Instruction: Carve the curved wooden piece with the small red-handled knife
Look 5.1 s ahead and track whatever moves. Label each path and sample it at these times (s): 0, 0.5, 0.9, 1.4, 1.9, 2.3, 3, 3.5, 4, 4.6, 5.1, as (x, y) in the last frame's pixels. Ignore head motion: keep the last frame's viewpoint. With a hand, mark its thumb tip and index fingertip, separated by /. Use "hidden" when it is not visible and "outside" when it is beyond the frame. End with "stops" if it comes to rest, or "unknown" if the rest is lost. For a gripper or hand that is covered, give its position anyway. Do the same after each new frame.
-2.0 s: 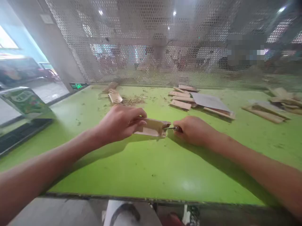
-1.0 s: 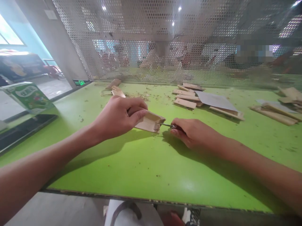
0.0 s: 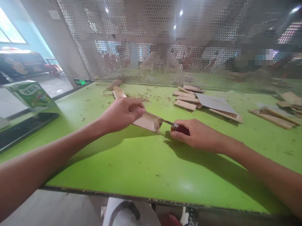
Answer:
curved wooden piece: (146, 121) (146, 120) (146, 120) (146, 120) (146, 121) (145, 122) (145, 125) (145, 125) (145, 124) (141, 123) (141, 125)
small red-handled knife: (176, 126) (172, 126) (167, 128) (168, 130) (168, 130) (164, 132) (162, 137) (170, 131) (163, 132) (159, 133) (160, 140)
right hand: (170, 133)/(179, 138) (171, 130)/(175, 133) (166, 131)/(170, 133) (166, 134)/(173, 142) (167, 133)/(172, 136) (165, 135)/(170, 136) (163, 141)/(166, 146) (167, 135)/(174, 143) (164, 136)/(167, 138) (159, 136)/(158, 136) (164, 145)/(161, 144)

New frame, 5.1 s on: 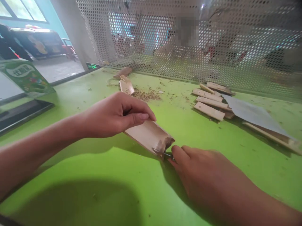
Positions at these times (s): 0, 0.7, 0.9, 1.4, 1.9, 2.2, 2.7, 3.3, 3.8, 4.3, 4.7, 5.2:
curved wooden piece: (148, 135) (149, 137) (150, 138) (151, 137) (150, 130) (148, 133) (148, 138) (149, 137) (151, 137) (148, 123) (166, 134) (201, 124)
small red-handled knife: (170, 156) (179, 163) (181, 164) (185, 163) (190, 143) (175, 149) (170, 152) (174, 157) (180, 158) (197, 122) (200, 128) (247, 127)
left hand: (147, 120)/(152, 121) (149, 128)/(156, 125) (150, 127)/(158, 125) (150, 123)/(158, 124) (150, 118)/(150, 122) (150, 118)/(148, 125) (151, 124)/(148, 131) (150, 124)/(151, 129) (151, 122)/(154, 124) (147, 110)/(150, 112) (164, 123)/(176, 110) (166, 111)/(166, 102)
right hand: (174, 165)/(170, 160) (192, 178)/(182, 177) (188, 175)/(183, 177) (179, 169)/(190, 184) (185, 152)/(193, 158) (174, 155)/(180, 159) (169, 159)/(171, 157) (173, 163)/(174, 167) (175, 164)/(188, 179) (184, 132)/(183, 132) (186, 140)/(193, 150) (221, 130)/(222, 142)

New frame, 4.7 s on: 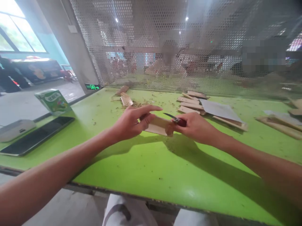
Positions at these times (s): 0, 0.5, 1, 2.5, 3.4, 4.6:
curved wooden piece: (157, 126) (180, 119) (186, 113) (212, 91) (168, 126) (158, 129)
small red-handled knife: (176, 120) (204, 117) (211, 113) (244, 100) (194, 121) (176, 134)
left hand: (154, 117)/(161, 111) (157, 113)/(157, 109) (165, 147)/(167, 129) (171, 125)/(170, 117) (166, 123)/(163, 123) (157, 120)/(155, 123)
right hand: (169, 127)/(176, 135) (190, 120)/(195, 129) (198, 112)/(203, 123) (225, 95)/(230, 106) (183, 126)/(182, 126) (178, 137)/(177, 139)

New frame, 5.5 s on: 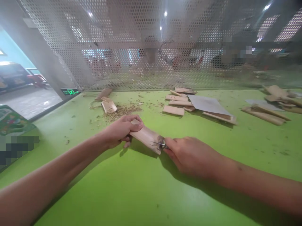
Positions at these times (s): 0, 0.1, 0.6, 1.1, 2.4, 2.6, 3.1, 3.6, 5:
curved wooden piece: (147, 137) (147, 137) (147, 136) (143, 138) (138, 142) (138, 143) (139, 147) (136, 142) hidden
small red-handled knife: (163, 146) (165, 149) (172, 141) (167, 144) (158, 147) (157, 147) (156, 156) (161, 145) (151, 152)
left hand: (145, 126)/(141, 127) (148, 125)/(143, 127) (140, 126)/(143, 126) (137, 125)/(140, 130) (132, 117)/(135, 119) (133, 117)/(135, 118) (137, 115)/(139, 114) (136, 115)/(137, 114) unknown
right hand: (166, 150)/(168, 152) (167, 152)/(168, 151) (170, 146)/(175, 151) (166, 150)/(172, 152) (158, 153)/(162, 153) (156, 155)/(161, 153) (158, 163)/(164, 168) (158, 151)/(164, 157) (153, 158)/(158, 163)

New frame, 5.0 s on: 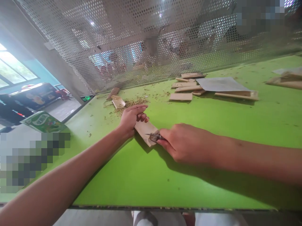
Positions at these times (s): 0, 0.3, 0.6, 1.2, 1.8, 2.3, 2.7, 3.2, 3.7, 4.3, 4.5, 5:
small red-handled knife: (159, 136) (161, 137) (164, 134) (162, 132) (162, 135) (165, 141) (168, 142) (165, 135) (163, 138) (164, 142) (167, 142) (165, 137)
right hand: (161, 141)/(168, 147) (158, 142)/(169, 152) (159, 140)/(172, 151) (162, 135)/(169, 139) (168, 139)/(170, 142) (165, 146)/(173, 156) (164, 145)/(175, 155) (165, 139)/(171, 140) (170, 144)/(170, 143) (168, 149)/(174, 155) (166, 148)/(175, 156) (165, 139)/(171, 141)

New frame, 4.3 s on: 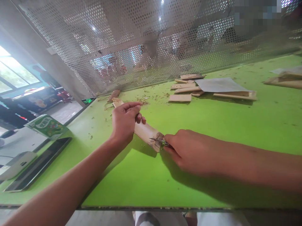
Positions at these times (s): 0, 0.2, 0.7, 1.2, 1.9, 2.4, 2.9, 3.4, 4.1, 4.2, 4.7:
small red-handled knife: (164, 143) (167, 143) (165, 138) (161, 137) (158, 136) (162, 142) (169, 138) (160, 139) (161, 144) (163, 146) (168, 138)
left hand: (142, 107)/(142, 105) (143, 106)/(142, 105) (145, 109)/(144, 107) (145, 110)/(145, 108) (145, 111)/(146, 109) (144, 108)/(144, 105) (144, 109)/(144, 107) (147, 111)/(148, 109) (147, 108)/(146, 107) (147, 108)/(146, 106) (142, 105)/(144, 103)
right hand: (168, 150)/(174, 156) (166, 149)/(175, 157) (165, 140)/(171, 141) (162, 139)/(167, 140) (162, 140)/(166, 140) (161, 147)/(169, 155) (167, 141)/(175, 144) (161, 141)/(167, 142) (164, 149)/(170, 153) (165, 151)/(172, 157) (168, 143)/(174, 147)

